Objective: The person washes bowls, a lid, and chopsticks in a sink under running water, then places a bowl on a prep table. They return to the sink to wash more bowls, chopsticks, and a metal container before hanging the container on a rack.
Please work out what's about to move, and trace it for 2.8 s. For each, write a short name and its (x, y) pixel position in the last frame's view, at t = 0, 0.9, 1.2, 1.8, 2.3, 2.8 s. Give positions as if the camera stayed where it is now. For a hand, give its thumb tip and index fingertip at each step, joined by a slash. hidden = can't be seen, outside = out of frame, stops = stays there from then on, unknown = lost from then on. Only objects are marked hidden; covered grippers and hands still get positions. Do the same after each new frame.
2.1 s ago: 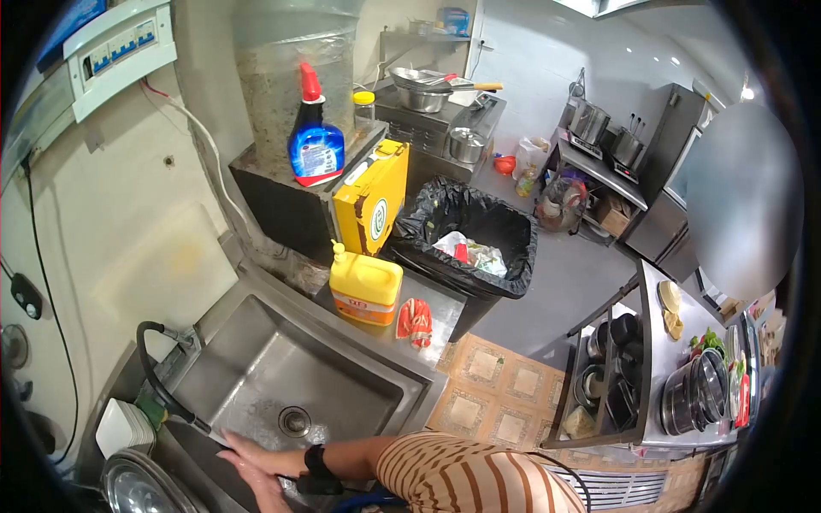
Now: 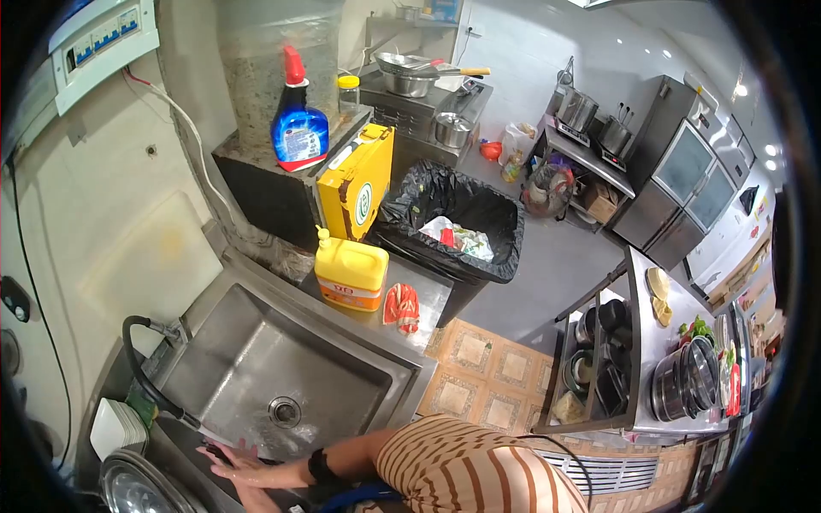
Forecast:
bundle of black chopsticks: (231, 457) (250, 463) (249, 440) (250, 451) (235, 434) (238, 427)
left hand: (204, 454)/(215, 434) (198, 456)/(214, 450) (223, 460)/(226, 458) (266, 470)/(277, 470) (246, 480)/(255, 472) (228, 473)/(228, 463)
right hand: (215, 453)/(212, 436) (226, 467)/(227, 459) (246, 426)/(241, 424) (219, 449)/(222, 448) (206, 409)/(216, 415) (223, 388)/(230, 400)

